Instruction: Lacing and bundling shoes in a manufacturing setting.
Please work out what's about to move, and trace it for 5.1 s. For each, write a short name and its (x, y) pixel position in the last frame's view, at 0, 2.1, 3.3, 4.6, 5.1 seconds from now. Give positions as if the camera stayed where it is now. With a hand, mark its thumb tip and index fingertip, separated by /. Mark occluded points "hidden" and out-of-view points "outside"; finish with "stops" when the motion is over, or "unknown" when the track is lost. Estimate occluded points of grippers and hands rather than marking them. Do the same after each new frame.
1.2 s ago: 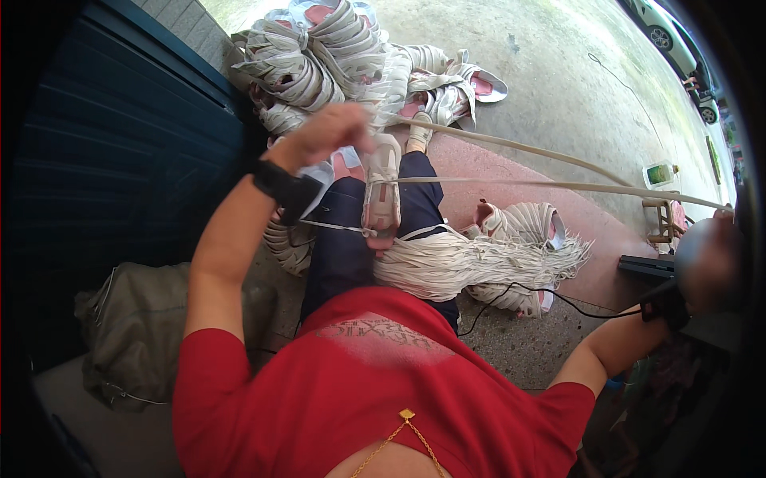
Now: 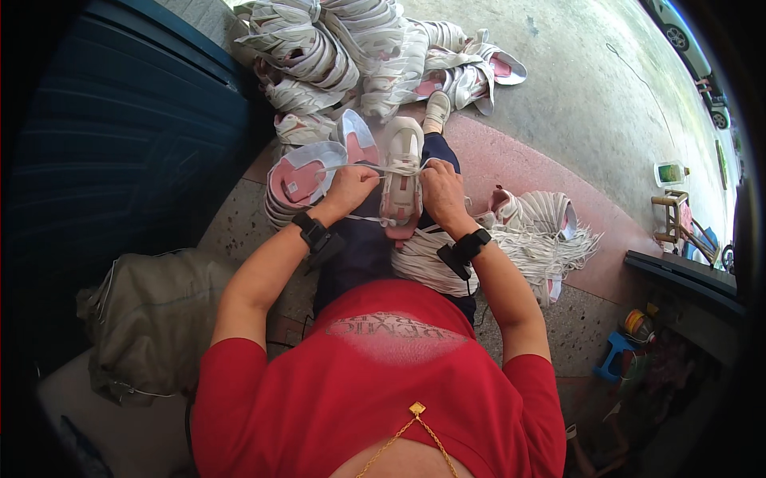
white and pink sneaker upper: (401, 179) (405, 180) (400, 176) (421, 196) (401, 182)
flat white shoelace: (402, 168) (424, 171) (402, 164) (424, 181) (404, 172)
left hand: (377, 179)/(376, 179) (407, 150)/(398, 146) (359, 175)/(364, 163) (311, 55)/(312, 77) (286, 129)/(291, 139)
right hand: (425, 183)/(424, 179) (732, 211)/(727, 212) (392, 180)/(398, 178) unknown

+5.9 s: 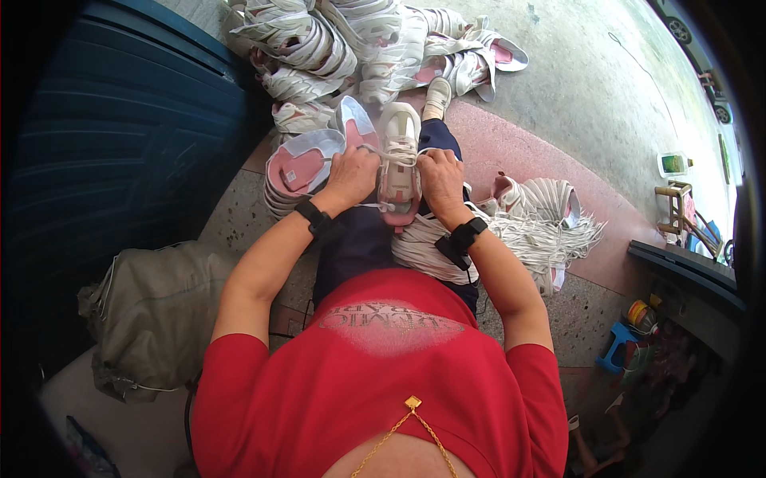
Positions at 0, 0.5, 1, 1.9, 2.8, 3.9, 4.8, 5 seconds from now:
flat white shoelace: (400, 155) (400, 153) (419, 153) (414, 158) (406, 148) (418, 167) (407, 163) (399, 157)
left hand: (376, 165)/(370, 169) (381, 174)/(378, 170) (405, 159)/(404, 154) (402, 138)/(401, 134) (376, 152)/(379, 144) (394, 149)/(398, 147) (192, 26)/(194, 46) (172, 80)/(181, 87)

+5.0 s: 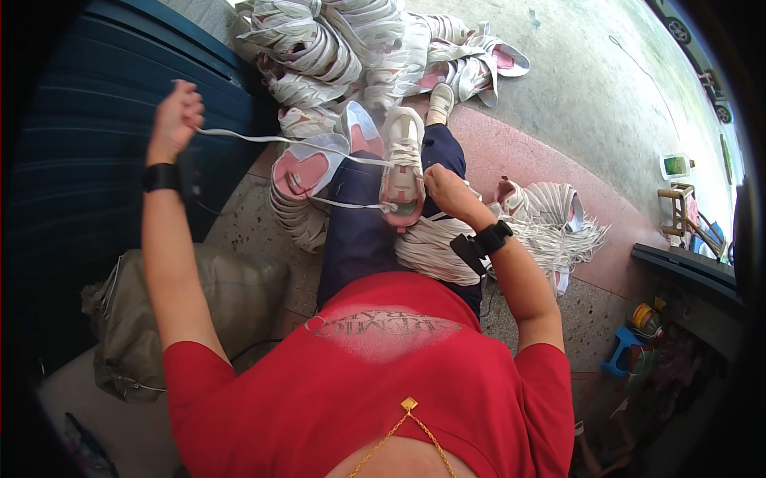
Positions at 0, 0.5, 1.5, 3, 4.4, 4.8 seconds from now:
left hand: (181, 83)/(191, 90) (392, 168)/(391, 168) (389, 177)/(387, 173) (391, 155)/(389, 166) (405, 176)/(408, 170) (401, 168)/(401, 158)
right hand: (425, 180)/(425, 176) (414, 169)/(417, 168) (407, 170)/(411, 173) (403, 162)/(401, 166) (400, 177)/(406, 175) (411, 176)/(418, 173)

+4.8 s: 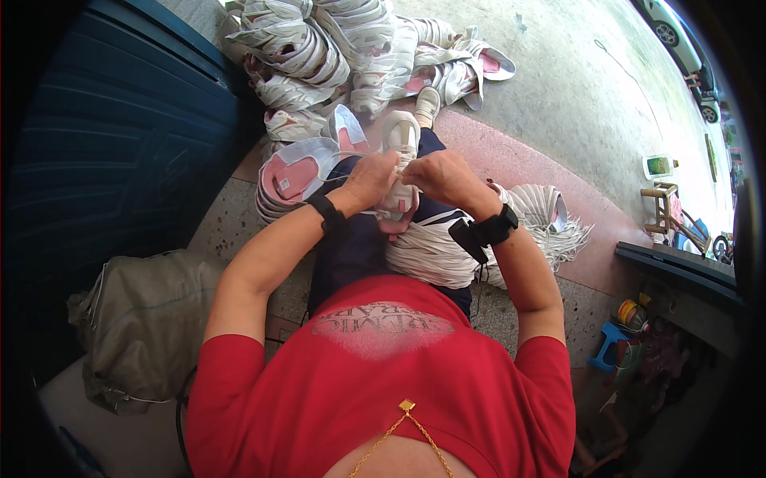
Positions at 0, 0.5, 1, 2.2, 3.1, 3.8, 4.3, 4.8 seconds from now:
left hand: (395, 174)/(395, 165) (401, 175)/(398, 164) (398, 171)/(396, 172) (359, 143)/(358, 127) (315, 160)/(320, 154) (372, 159)/(370, 161) (369, 169)/(362, 162) (392, 174)/(390, 169)
right hand: (407, 183)/(413, 180) (404, 177)/(407, 175) (412, 178)/(415, 167) (452, 194)/(445, 189) (478, 190)/(472, 189) (410, 180)/(410, 170) (419, 177)/(422, 165) (418, 175)/(423, 163)

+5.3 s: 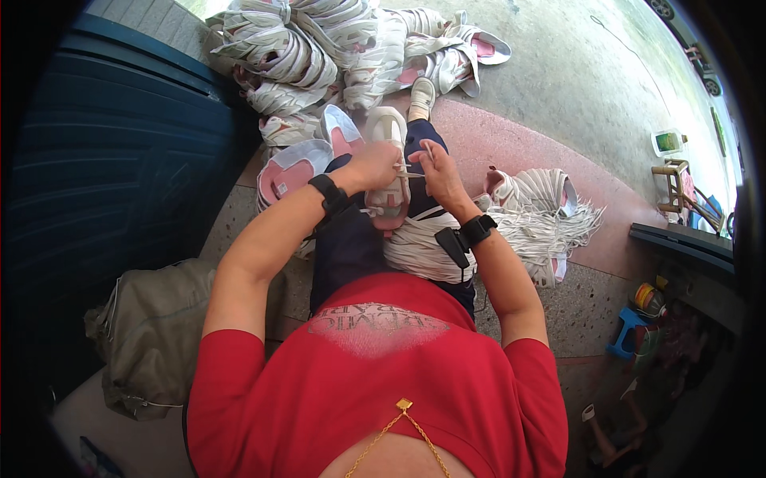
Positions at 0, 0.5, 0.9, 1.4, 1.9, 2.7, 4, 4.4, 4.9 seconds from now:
flat white shoelace: (401, 168) (399, 169) (402, 170) (395, 161) (395, 161) (384, 164) stops
left hand: (393, 172)/(391, 167) (391, 165)/(394, 160) (391, 168)/(393, 161) (375, 174)/(381, 168) (380, 176)/(382, 171) (150, 122)/(158, 122) (355, 192)/(359, 194) (359, 177)/(357, 177) (366, 179)/(367, 175)
right hand: (419, 158)/(420, 150) (407, 185)/(409, 198) (410, 189)/(412, 203) (412, 162)/(411, 155) (392, 171)/(385, 165) (406, 172)/(404, 162) (415, 173)/(414, 174) (407, 177)/(409, 176) (407, 174)/(414, 177)

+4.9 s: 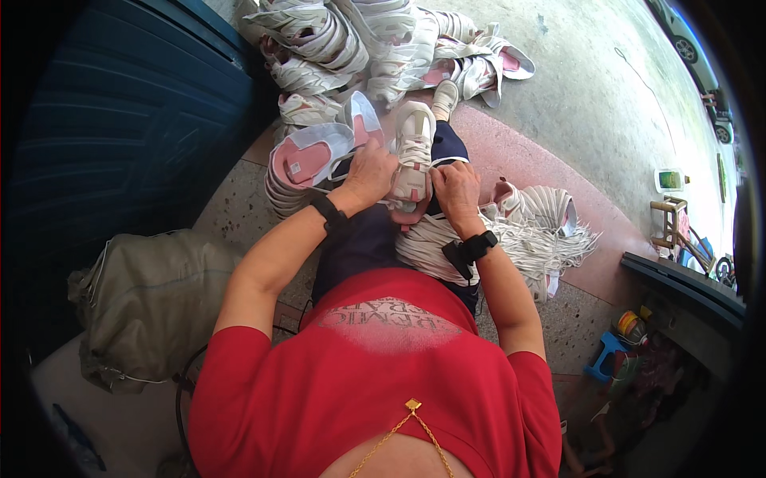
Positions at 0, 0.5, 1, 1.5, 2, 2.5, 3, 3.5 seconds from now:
flat white shoelace: (413, 154) (412, 155) (458, 158) (425, 150) (439, 167) (413, 156) stops
left hand: (392, 170)/(392, 166) (392, 180)/(390, 169) (441, 166)/(449, 140) (452, 125)/(444, 107) (428, 136)/(431, 127) (380, 165)/(379, 162) (389, 164)/(386, 166) (387, 165)/(384, 165)
right hand: (433, 172)/(439, 176) (428, 181)/(430, 175) (431, 183)/(433, 177) (429, 181)/(428, 172) (730, 223)/(724, 236) (409, 185)/(407, 181) (400, 178)/(406, 172) (397, 187)/(404, 179)

